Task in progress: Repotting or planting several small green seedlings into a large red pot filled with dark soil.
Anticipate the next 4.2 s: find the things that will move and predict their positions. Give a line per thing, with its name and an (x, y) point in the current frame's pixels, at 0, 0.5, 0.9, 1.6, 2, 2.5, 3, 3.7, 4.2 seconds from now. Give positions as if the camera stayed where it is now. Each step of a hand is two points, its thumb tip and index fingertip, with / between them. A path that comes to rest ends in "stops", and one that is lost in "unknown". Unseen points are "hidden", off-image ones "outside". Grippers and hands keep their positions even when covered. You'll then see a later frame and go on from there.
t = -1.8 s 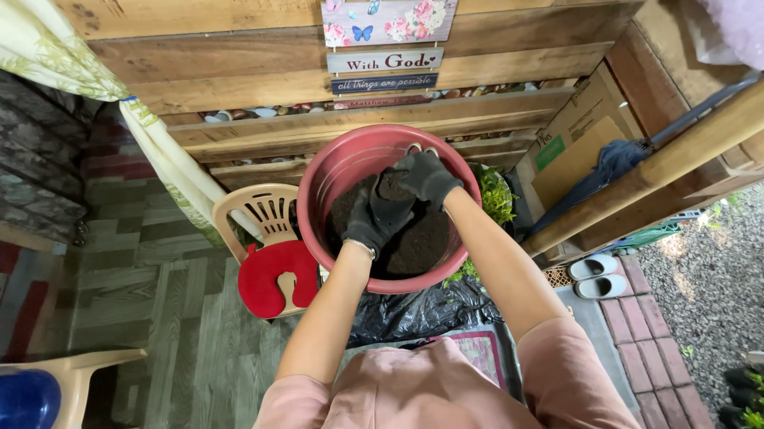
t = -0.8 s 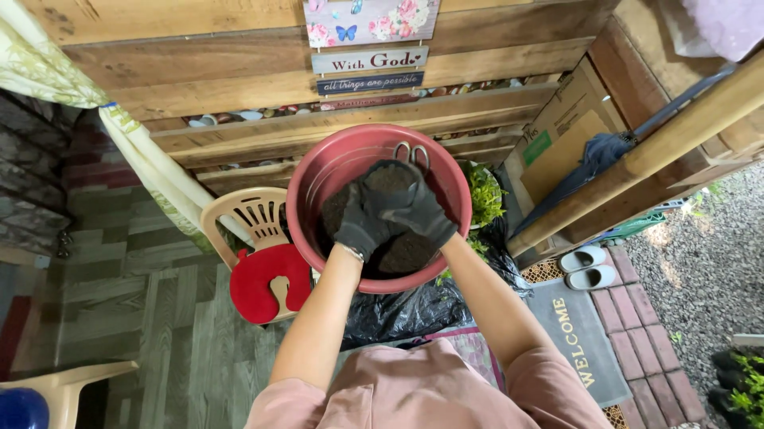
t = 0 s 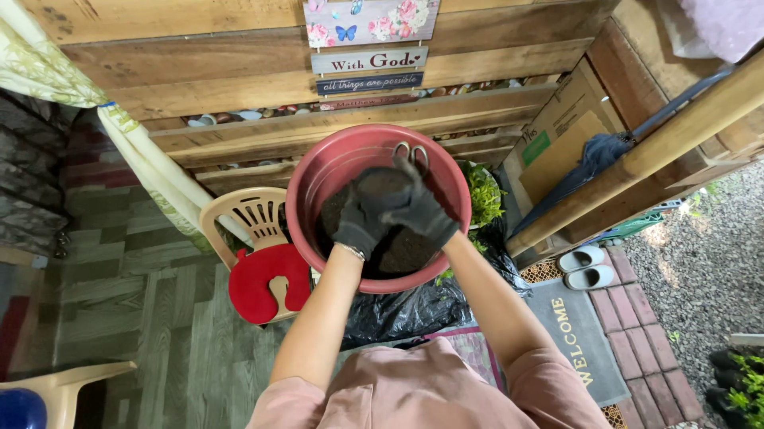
small black seedling bag with soil: (383, 192) (396, 171) (395, 185) (375, 189) (382, 190) (376, 189) (378, 192) (372, 194) (371, 191)
left hand: (353, 182)/(382, 175) (344, 188)/(367, 178) (349, 184)/(382, 173) (348, 184)/(378, 171) (352, 183)/(381, 173) (397, 212)/(389, 180) (382, 188)/(391, 173) (345, 189)/(367, 177) (342, 188)/(368, 174)
right hand: (381, 218)/(401, 154) (378, 196)/(414, 151) (374, 210)/(416, 158) (394, 238)/(393, 227) (389, 268)/(385, 260) (417, 204)/(409, 198) (383, 187)/(369, 177) (395, 274)/(395, 263) (413, 215)/(402, 215)

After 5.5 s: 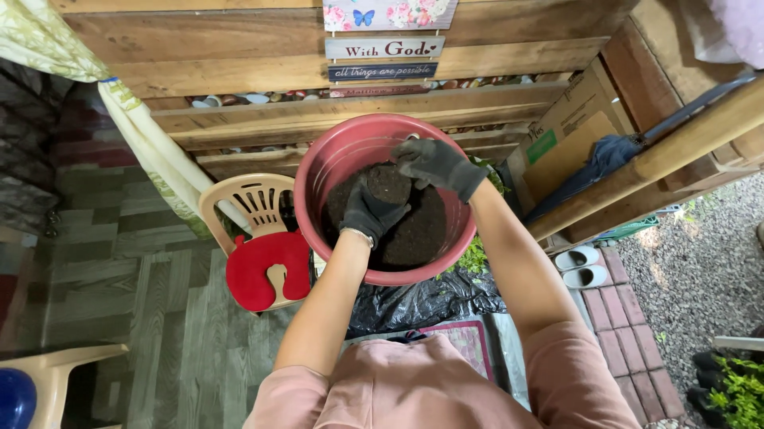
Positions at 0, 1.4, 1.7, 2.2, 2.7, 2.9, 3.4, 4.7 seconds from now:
small black seedling bag with soil: (386, 188) (382, 183) (382, 184) (385, 190) (374, 222) (371, 224) (371, 226) (383, 228)
left hand: (366, 177)/(392, 167) (357, 174)/(382, 164) (373, 174)/(397, 166) (369, 176)/(392, 170) (362, 198)/(363, 196) (365, 208)/(368, 213) (371, 215)/(367, 213) (288, 199)/(288, 204)
right hand: (401, 170)/(391, 159) (398, 177)/(383, 166) (394, 177)/(382, 168) (392, 183)/(398, 190) (381, 214)/(382, 213) (382, 218)/(384, 218) (371, 223)/(380, 214) (409, 228)/(412, 224)

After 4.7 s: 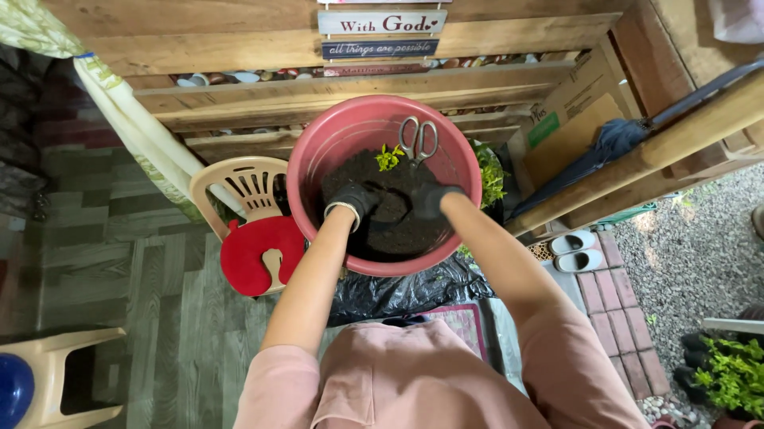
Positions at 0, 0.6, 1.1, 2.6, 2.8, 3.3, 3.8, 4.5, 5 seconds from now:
yellow-green leafy seedling: (388, 157) (388, 157) (388, 157) (388, 157) (388, 157) (375, 139) (408, 166) (405, 204) (397, 207)
left hand: (291, 177)/(290, 182) (372, 183)/(366, 190) (372, 188)/(368, 188) (375, 188)/(368, 185) (371, 185)/(365, 183) (368, 187)/(360, 186) (361, 170)/(360, 177) (375, 192)/(376, 188) (379, 196)/(381, 187)
right hand: (411, 208)/(414, 205) (416, 253)/(400, 247) (407, 190)/(400, 183) (398, 175)/(391, 173) (387, 177)/(382, 164) (386, 172)/(378, 152) (417, 194)/(400, 176) (410, 222)/(400, 205) (403, 226)/(395, 210)

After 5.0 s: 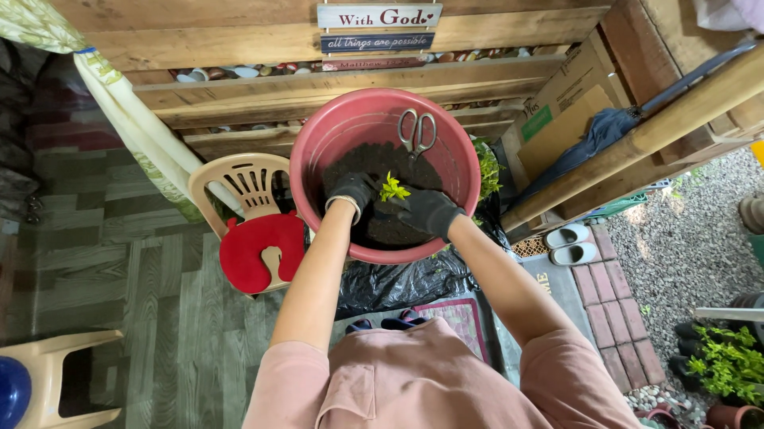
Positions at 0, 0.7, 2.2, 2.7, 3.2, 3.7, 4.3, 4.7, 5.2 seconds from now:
small black seedling bag with soil: (386, 209) (386, 205) (402, 183) (399, 185) (394, 175) (390, 179) (392, 168) (393, 176) (393, 183)
yellow-green leafy seedling: (392, 188) (387, 186) (414, 155) (410, 154) (402, 144) (393, 158) (392, 139) (400, 155) (398, 169)
left hand: (375, 188)/(377, 179) (374, 182)/(375, 180) (379, 154)/(386, 151) (388, 159)/(401, 161) (388, 165)/(395, 159) (384, 163)/(386, 154) (382, 158)/(393, 150) (377, 147)/(395, 151) (385, 157)/(391, 150)
right hand: (398, 216)/(391, 200) (399, 213)/(395, 198) (396, 197)/(400, 160) (402, 180)/(395, 164) (404, 166)/(397, 161) (397, 169)/(398, 152) (413, 148)/(405, 140) (409, 156)/(398, 143) (401, 165)/(394, 148)

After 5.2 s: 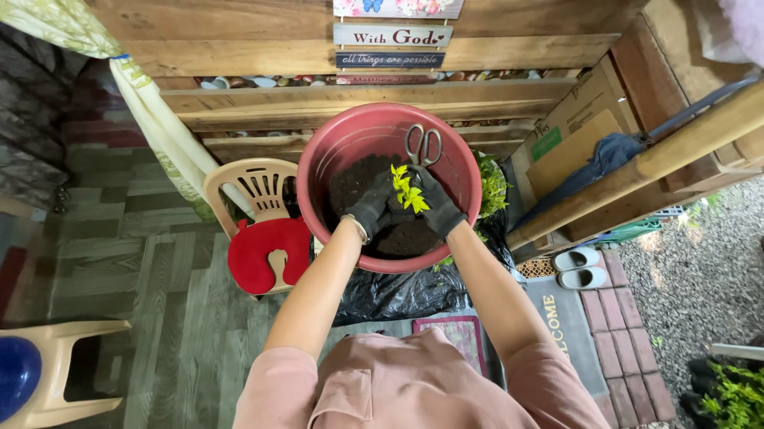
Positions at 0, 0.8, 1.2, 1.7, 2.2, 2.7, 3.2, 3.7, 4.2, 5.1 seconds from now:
small black seedling bag with soil: (401, 204) (401, 191) (404, 194) (405, 195) (399, 194) (401, 201) (402, 199) (395, 190) (401, 192) (400, 179)
yellow-green leafy seedling: (407, 189) (403, 166) (409, 169) (412, 169) (409, 179) (413, 185) (413, 190) (396, 165) (416, 170) (407, 149)
left hand: (394, 178)/(400, 170) (385, 172)/(403, 166) (399, 184)/(407, 175) (403, 190)/(395, 162) (373, 162)/(400, 167) (392, 175)/(404, 175) (394, 176)/(403, 171) (371, 160)/(396, 160) (381, 164)/(401, 162) (375, 162)/(396, 160)
right hand: (410, 186)/(404, 168) (421, 171)/(407, 164) (411, 184)/(406, 164) (410, 192)/(404, 177) (416, 189)/(407, 166) (413, 192)/(405, 168) (414, 178)/(406, 163) (420, 173)/(405, 157) (406, 187)/(402, 174) (423, 164)/(408, 155)

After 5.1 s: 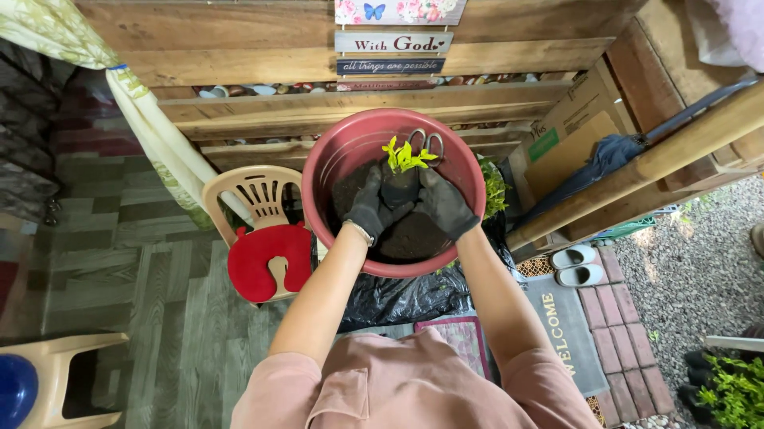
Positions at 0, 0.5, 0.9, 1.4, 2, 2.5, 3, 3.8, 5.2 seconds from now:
small black seedling bag with soil: (400, 186) (406, 194) (409, 200) (410, 208) (408, 199) (404, 199) (408, 196) (412, 197) (404, 205)
yellow-green leafy seedling: (406, 156) (415, 168) (415, 180) (417, 195) (425, 179) (410, 171) (415, 172) (420, 174) (414, 190)
left hand: (373, 169)/(394, 167) (385, 175)/(401, 172) (397, 177)/(402, 170) (400, 185)/(405, 180) (384, 175)/(400, 179) (383, 175)/(408, 184) (396, 176)/(393, 170) (405, 188)/(393, 166) (391, 179)/(397, 174)
right hand: (424, 171)/(407, 162) (421, 181)/(408, 173) (420, 190)/(413, 176) (421, 184)/(414, 169) (420, 189)/(413, 174) (423, 177)/(403, 175) (404, 193)/(402, 186) (429, 172)/(406, 167) (410, 179)/(399, 172)

